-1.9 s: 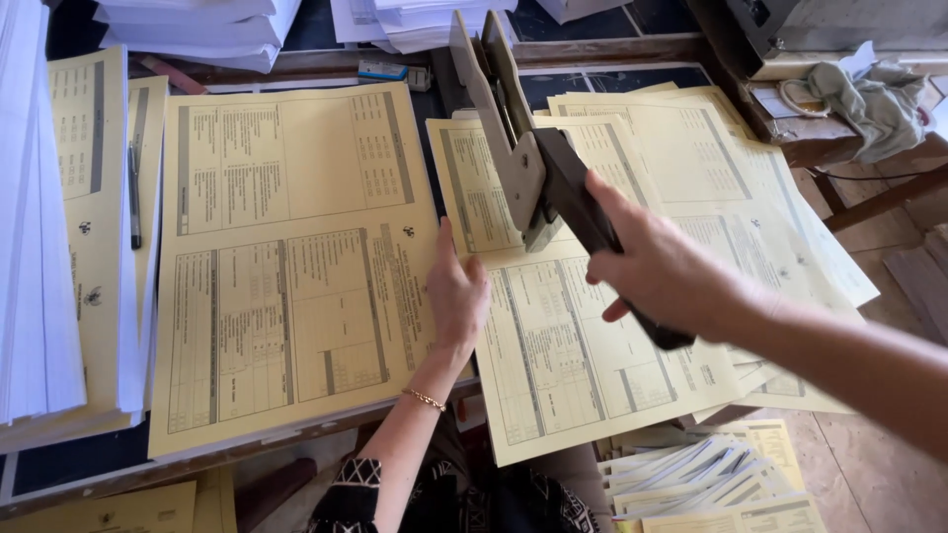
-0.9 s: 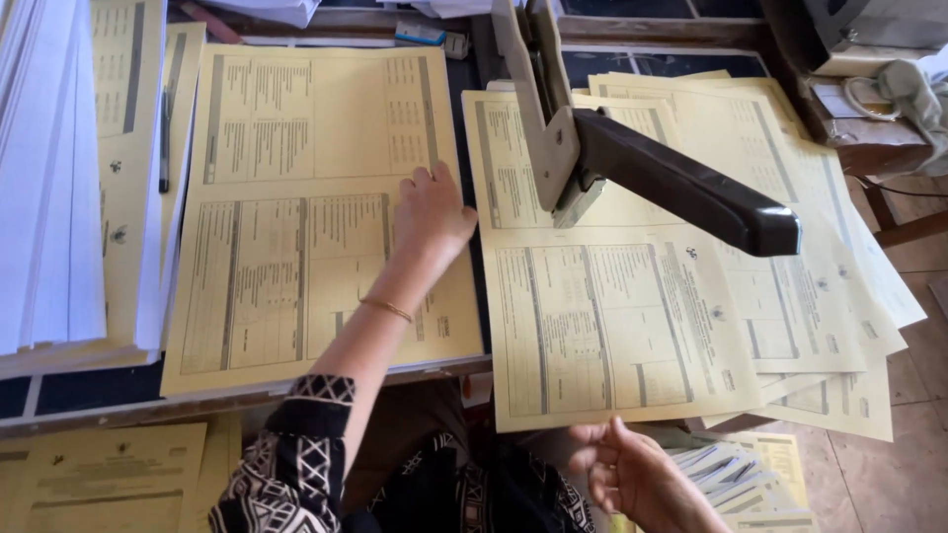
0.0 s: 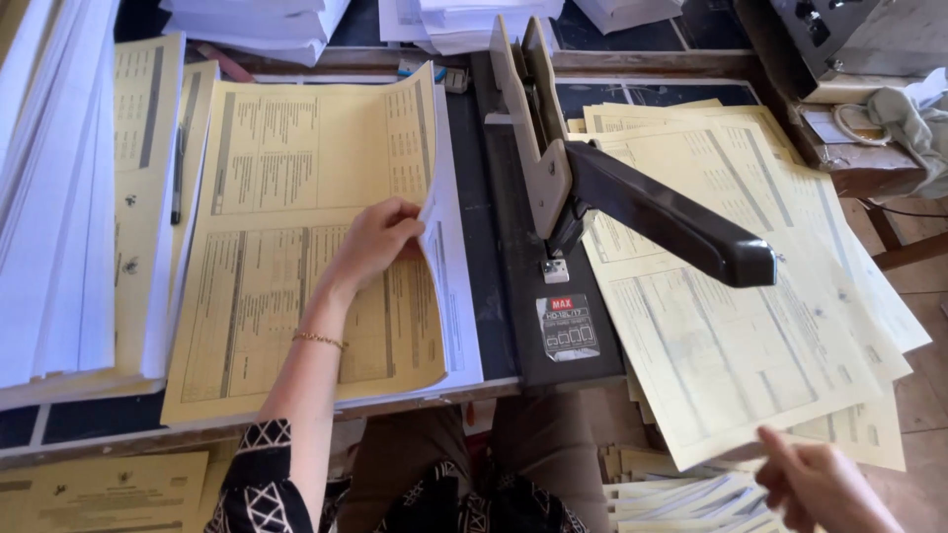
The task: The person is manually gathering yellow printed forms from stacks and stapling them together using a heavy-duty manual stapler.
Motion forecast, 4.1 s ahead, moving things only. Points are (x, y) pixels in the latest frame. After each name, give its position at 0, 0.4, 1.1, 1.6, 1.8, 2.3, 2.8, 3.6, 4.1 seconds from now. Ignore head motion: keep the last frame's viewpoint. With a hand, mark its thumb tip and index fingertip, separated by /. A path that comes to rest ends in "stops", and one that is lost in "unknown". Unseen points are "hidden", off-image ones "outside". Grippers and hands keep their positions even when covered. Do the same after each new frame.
yellow form booklet: (314, 230) (309, 227) (278, 227) (278, 230) (280, 226) (284, 225) stops
left hand: (425, 222)/(433, 229) (424, 223)/(427, 204) (387, 202)/(390, 211) (388, 205)/(394, 213) (389, 206)/(395, 213) (390, 208)/(395, 212) (400, 210)/(404, 214) stops
right hand: (761, 435)/(747, 478) (442, 265)/(437, 264) (376, 236)/(381, 251) (402, 244)/(391, 256) (409, 245)/(395, 256) (398, 243)/(388, 255) (386, 241)/(399, 257) stops

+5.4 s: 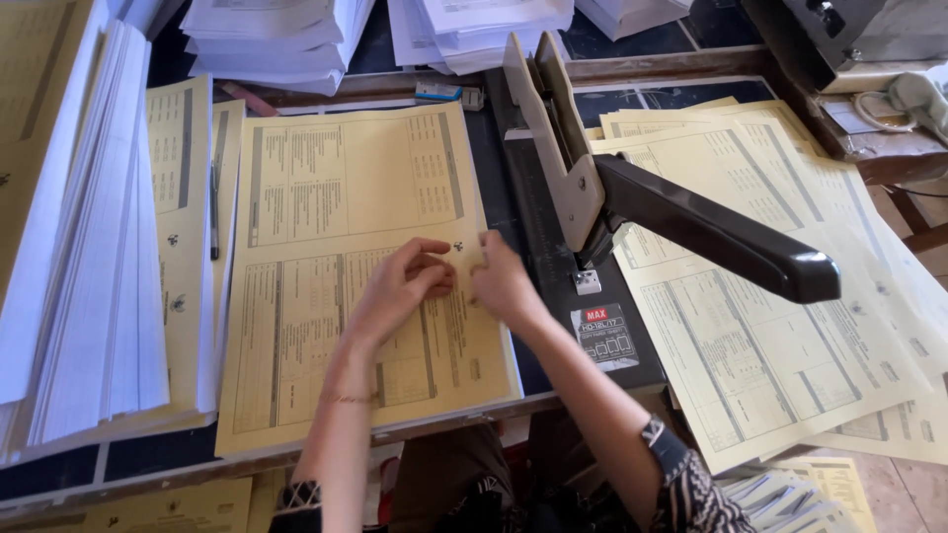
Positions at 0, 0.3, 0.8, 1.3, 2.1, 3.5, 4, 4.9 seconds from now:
yellow form booklet: (738, 278) (738, 278) (738, 278) (738, 278) (782, 264) (806, 254) stops
yellow form booklet: (363, 259) (404, 284) (283, 224) (294, 255) (498, 311) (524, 298) (525, 303) (540, 300)
heavy-duty stapler with black lever: (604, 200) (604, 200) (604, 200) (604, 200) (604, 200) (604, 200) (619, 217) (618, 193)
left hand: (441, 274)/(446, 252) (274, 329)/(223, 300) (43, 300)/outside (161, 348)/(117, 284) (421, 339)/(384, 343) (451, 317)/(456, 273) (452, 317)/(455, 276) (447, 310)/(394, 247)
right hand: (475, 275)/(475, 253) (528, 311)/(513, 277) (522, 239)/(530, 211) (506, 234)/(496, 211) (681, 301)/(685, 271) (686, 271)/(683, 258) (652, 298)/(652, 196) (656, 276)/(664, 293)

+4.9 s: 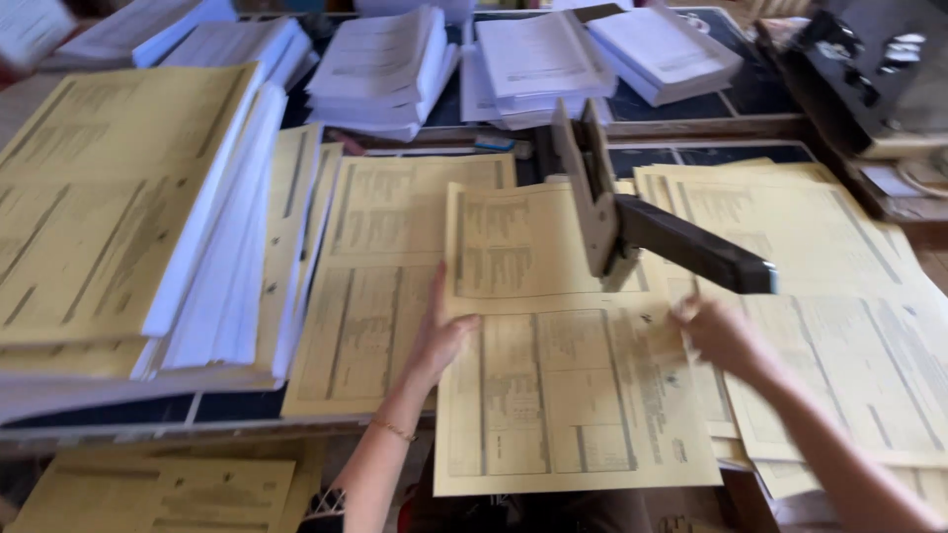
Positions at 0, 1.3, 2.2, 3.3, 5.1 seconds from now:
yellow form booklet: (563, 318) (649, 320) (658, 321) (674, 331) (809, 296)
yellow form booklet: (385, 274) (385, 274) (385, 274) (385, 274) (418, 264)
heavy-duty stapler with black lever: (630, 225) (630, 225) (638, 244) (634, 226) (633, 238)
left hand: (479, 317)/(442, 262) (550, 297)/(533, 259) (551, 302)/(536, 265) (551, 288)/(536, 264) (517, 264)/(510, 262)
right hand: (672, 307)/(682, 325) (753, 240)/(736, 231) (634, 310)/(649, 233) (737, 214)/(701, 196) unknown

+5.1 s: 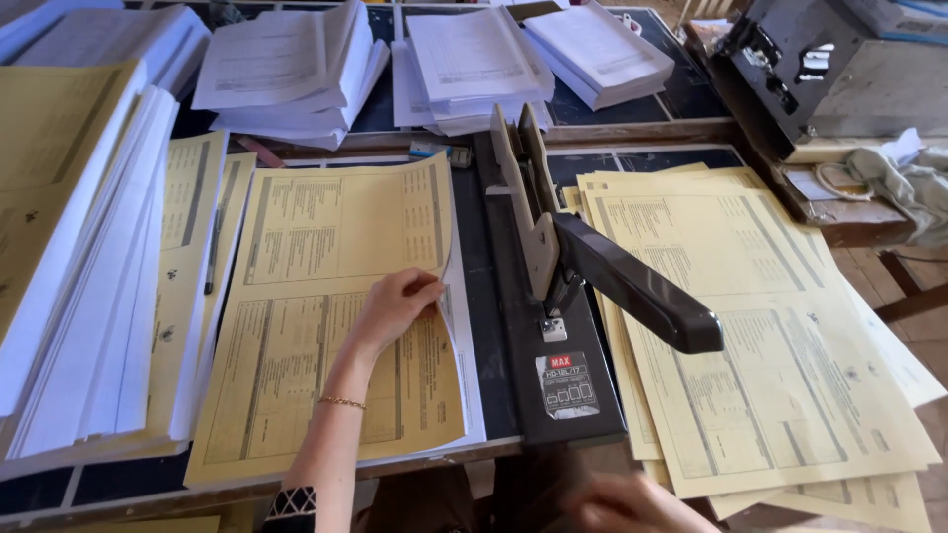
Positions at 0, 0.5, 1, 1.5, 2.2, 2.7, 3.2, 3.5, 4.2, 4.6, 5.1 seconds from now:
yellow form booklet: (338, 299) (340, 293) (339, 291) (335, 302) (351, 305) (375, 353) (270, 271) (300, 311) (278, 267) (282, 272) (456, 377)
left hand: (451, 292)/(445, 287) (449, 280)/(446, 281) (439, 280)/(444, 279) (433, 284)/(440, 280) (403, 304)/(398, 283) (268, 400)/(235, 393) (181, 392)/(179, 355) (226, 380)/(222, 347) (143, 372)/(171, 335) (178, 339)/(153, 311) (381, 385)/(377, 376)

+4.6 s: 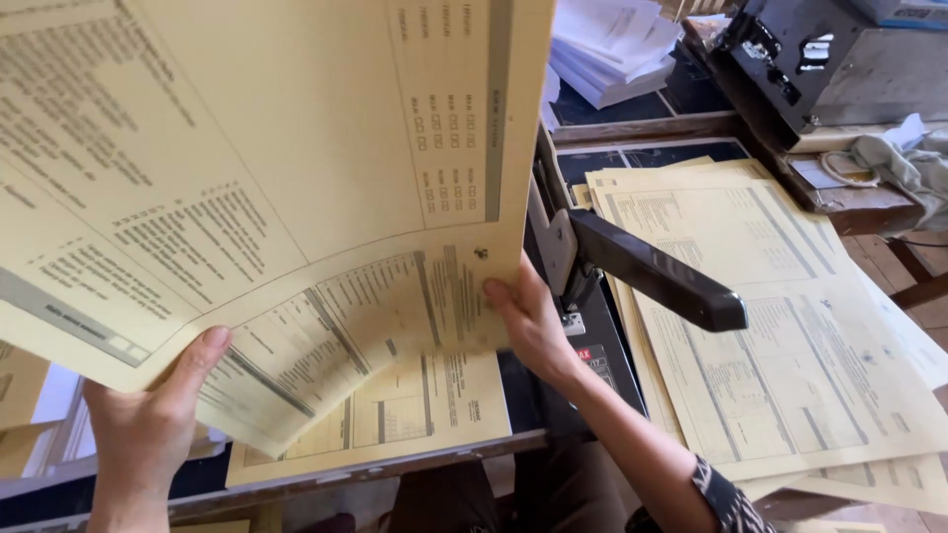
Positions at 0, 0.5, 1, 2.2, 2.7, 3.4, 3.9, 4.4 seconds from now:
yellow form booklet: (311, 274) (478, 372) (532, 332) (514, 339) (516, 335) (559, 344) (615, 335) (608, 330)
left hand: (221, 338)/(197, 313) (408, 381)/(402, 373) (450, 339)/(409, 267) (444, 340)/(446, 304) (447, 339)/(435, 287) (480, 329)/(440, 272) (525, 316)/(491, 280) (515, 314)/(490, 277)
right hand: (491, 284)/(483, 249) (601, 409)/(609, 352) (644, 366)/(647, 324) (633, 301)/(628, 244) (591, 366)/(597, 292) (671, 371)/(683, 336) (722, 351)/(727, 320) (662, 244)/(646, 222)

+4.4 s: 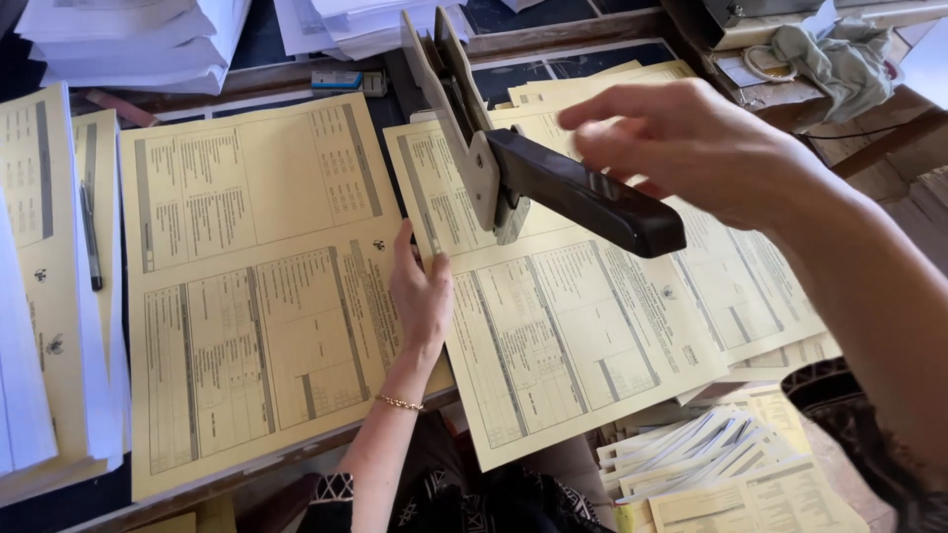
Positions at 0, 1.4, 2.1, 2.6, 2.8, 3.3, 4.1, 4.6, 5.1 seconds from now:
yellow form booklet: (541, 259) (552, 262) (691, 237) (676, 211) stops
yellow form booklet: (259, 266) (253, 280) (246, 275) (250, 272) (251, 271) (314, 304) (434, 296) (441, 282) (435, 285)
left hand: (441, 255)/(408, 218) (371, 233)/(377, 239) (363, 232)/(371, 235) (360, 229)/(373, 238) (373, 233)/(374, 229) (229, 350)/(181, 301) (347, 323)/(346, 266) (357, 313)/(354, 262) (357, 311)/(340, 250)
right hand: (585, 155)/(567, 133) (606, 426)/(586, 441) (776, 345)/(757, 370) (524, 370)/(502, 366) (386, 296)/(404, 289) (445, 333)/(448, 306) (615, 228)/(599, 197) (546, 249)/(536, 167) (522, 288)/(528, 208)

